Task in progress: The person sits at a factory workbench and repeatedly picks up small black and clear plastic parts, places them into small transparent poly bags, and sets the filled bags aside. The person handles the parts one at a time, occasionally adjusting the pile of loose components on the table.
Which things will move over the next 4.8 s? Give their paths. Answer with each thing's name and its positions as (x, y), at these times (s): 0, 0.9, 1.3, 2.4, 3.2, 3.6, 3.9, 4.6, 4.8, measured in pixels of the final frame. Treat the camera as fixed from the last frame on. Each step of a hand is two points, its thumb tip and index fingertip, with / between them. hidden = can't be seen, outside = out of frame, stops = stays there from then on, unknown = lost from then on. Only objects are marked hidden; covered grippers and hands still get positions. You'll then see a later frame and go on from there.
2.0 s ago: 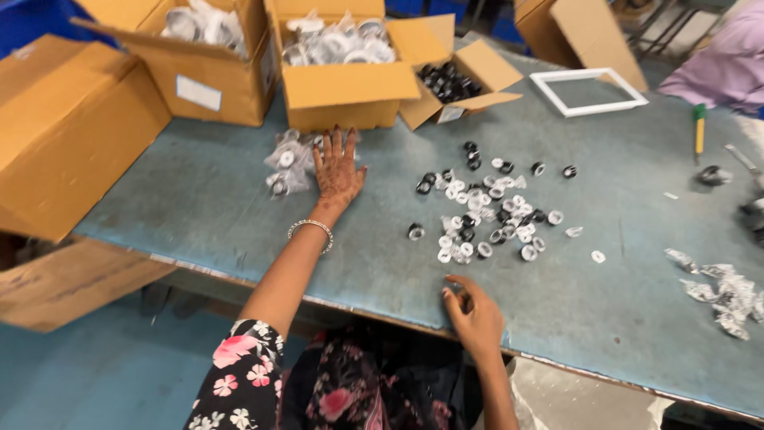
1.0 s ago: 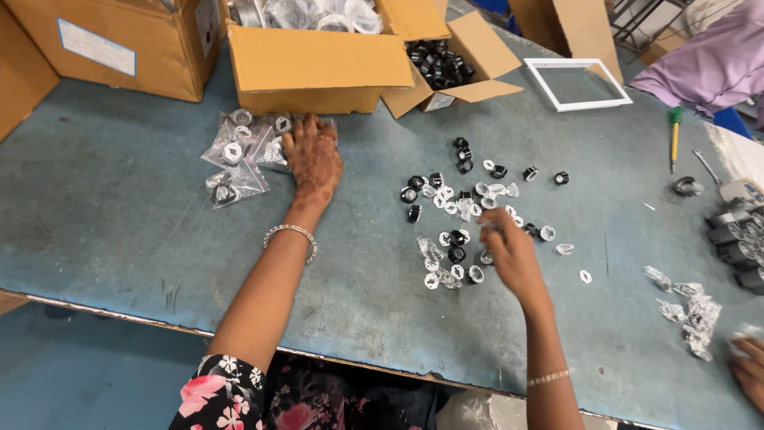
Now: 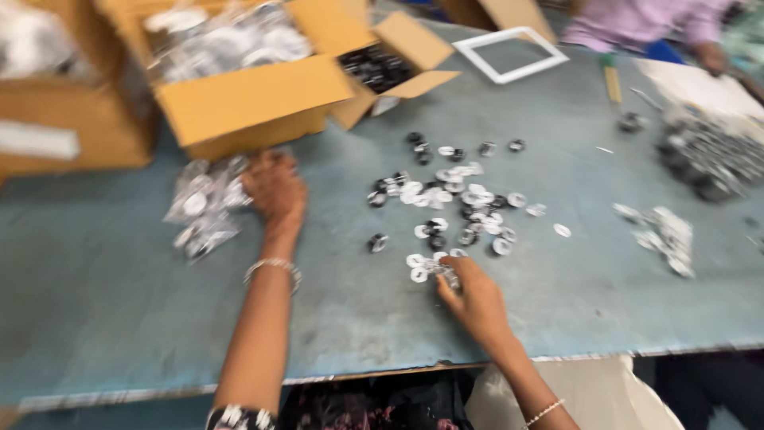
small clear zip bag of parts: hidden (300, 167) (371, 191) (381, 191) (372, 173) stops
left hand: (292, 171)/(292, 163) (303, 166)/(306, 167) (356, 179)/(359, 173) (371, 177)/(367, 173) (376, 188)/(375, 188) (371, 182)/(373, 183) stops
right hand: (437, 281)/(442, 260) (436, 280)/(440, 256) (385, 198)/(384, 185) (395, 175)/(398, 171) (384, 178)/(377, 180) (390, 177)/(380, 180) (384, 178)/(375, 178) stops

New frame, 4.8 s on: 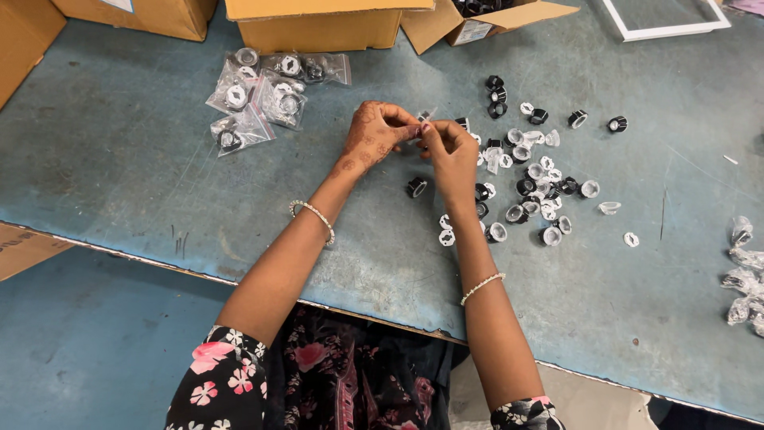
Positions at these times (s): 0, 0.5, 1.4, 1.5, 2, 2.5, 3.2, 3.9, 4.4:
small clear zip bag of parts: (423, 122) (422, 122) (422, 128) (421, 129) (424, 133) (412, 122) (426, 104) (442, 126) (447, 123)
left hand: (420, 128)/(415, 126) (420, 131)/(416, 126) (419, 130)/(416, 126) (419, 131)/(414, 129) (419, 135)/(420, 134) (408, 108)/(399, 104) (400, 97)/(409, 87) (425, 128)/(426, 113) (410, 118)/(409, 109)
right hand: (428, 127)/(421, 129) (429, 129)/(421, 131) (431, 129)/(422, 132) (430, 128)/(422, 131) (435, 128)/(424, 136) (418, 136)/(424, 145) (449, 121)/(433, 121) (460, 126)/(447, 128) (476, 128)/(464, 133)

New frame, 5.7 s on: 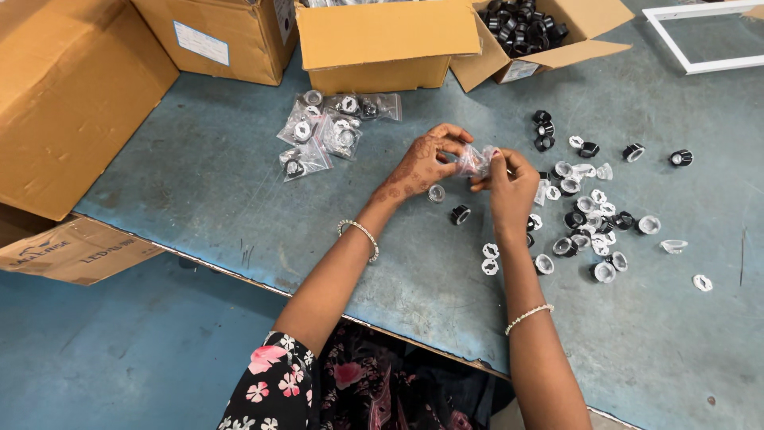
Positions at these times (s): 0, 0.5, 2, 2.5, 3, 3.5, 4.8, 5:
small clear zip bag of parts: (476, 161) (508, 150) (475, 183) (478, 183) (500, 167) (483, 171) stops
small clear zip bag of parts: (380, 106) (380, 106) (436, 120) (474, 146) (476, 146) (465, 163) stops
left hand: (465, 168)/(469, 156) (449, 147)/(447, 141) (423, 121)/(426, 117) (453, 135)/(458, 130) (443, 147)/(441, 145) (454, 169)/(452, 170) (441, 155)/(443, 161) (442, 152)/(446, 161)
right hand: (497, 151)/(485, 153) (540, 142)/(534, 149) (480, 158)/(471, 155) (473, 157)/(473, 164) (479, 161)/(488, 154) (463, 160)/(461, 164) stops

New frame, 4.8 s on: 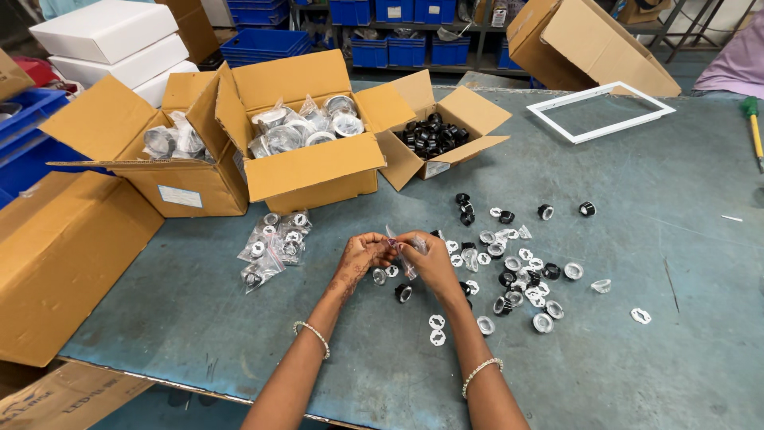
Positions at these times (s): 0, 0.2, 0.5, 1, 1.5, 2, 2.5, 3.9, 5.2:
small clear zip bag of parts: (419, 246) (418, 244) (418, 246) (419, 246) (415, 247) (416, 246) (416, 246) (413, 259) (440, 245)
small clear zip bag of parts: (398, 248) (395, 247) (395, 247) (398, 248) (397, 252) (400, 252) (402, 253) (387, 234) (433, 226)
left hand: (387, 239)/(392, 244) (386, 237)/(393, 244) (386, 236)/(393, 246) (392, 242)/(394, 246) (396, 248)/(391, 251) (396, 246)/(393, 248) (398, 254)/(395, 251) (377, 225)/(377, 226) (387, 241)/(387, 237)
right hand: (400, 244)/(394, 243) (401, 243)/(395, 242) (401, 246)/(394, 243) (399, 242)/(397, 246) (400, 246)/(400, 248) (400, 239)/(399, 245) (404, 244)/(402, 247) (405, 233)/(402, 235) (450, 216)/(448, 224)

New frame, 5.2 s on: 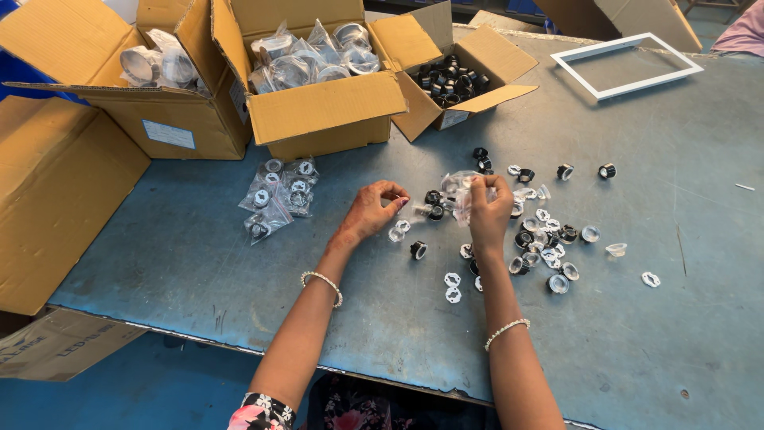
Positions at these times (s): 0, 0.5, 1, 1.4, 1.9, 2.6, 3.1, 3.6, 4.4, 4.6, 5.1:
small clear zip bag of parts: (457, 188) (462, 199) (433, 253) hidden hidden hidden hidden hidden hidden hidden hidden
small clear zip bag of parts: (266, 223) (266, 223) (266, 223) (266, 223) (266, 223) (266, 223) (266, 223) (314, 210) (388, 190) (386, 185) (378, 188)
left hand: (406, 201)/(405, 196) (410, 196)/(410, 191) (401, 179)/(401, 175) (392, 183)/(396, 179) (379, 319)/(377, 314) (385, 325)/(382, 318) (377, 335)/(375, 326) (292, 220)/(281, 209) (369, 187)/(373, 189) (371, 184)/(375, 186) (375, 188)/(380, 190)
right hand: (477, 178)/(473, 186) (483, 187)/(471, 191) (443, 237)/(443, 234) (458, 304)/(471, 308) (548, 420)/outside outside unknown

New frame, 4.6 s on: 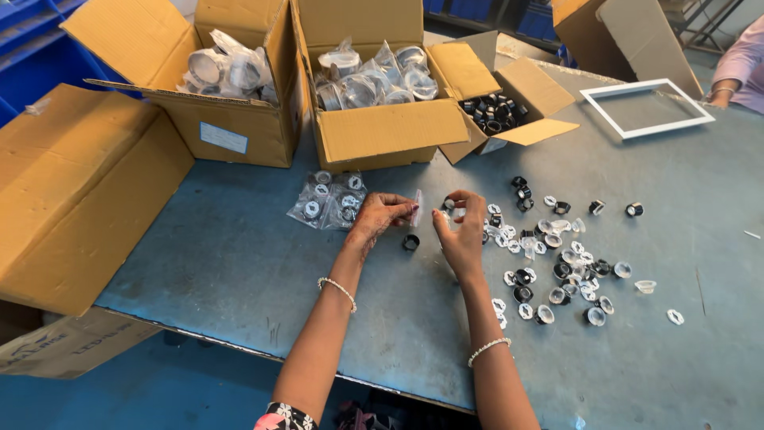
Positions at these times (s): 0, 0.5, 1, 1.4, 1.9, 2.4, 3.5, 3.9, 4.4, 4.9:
small clear zip bag of parts: (430, 209) (420, 211) (423, 210) (426, 210) (432, 209) (441, 211) (433, 203) (438, 202) (444, 218) (478, 217)
left hand: (412, 206)/(414, 208) (417, 210)/(420, 212) (419, 209)/(421, 211) (427, 216)/(426, 216) (430, 216)/(429, 218) (435, 216)/(431, 215) (418, 198)/(416, 194) (427, 201)/(427, 193) (429, 217)/(431, 215) (436, 221)/(431, 216)
right hand: (435, 211)/(450, 197) (425, 221)/(429, 217) (426, 220)/(428, 218) (434, 214)/(430, 220) (437, 211)/(432, 219) (442, 213)/(440, 224) (454, 202)/(445, 200) (457, 204)/(453, 202) (464, 208)/(461, 210) (504, 211)/(500, 209)

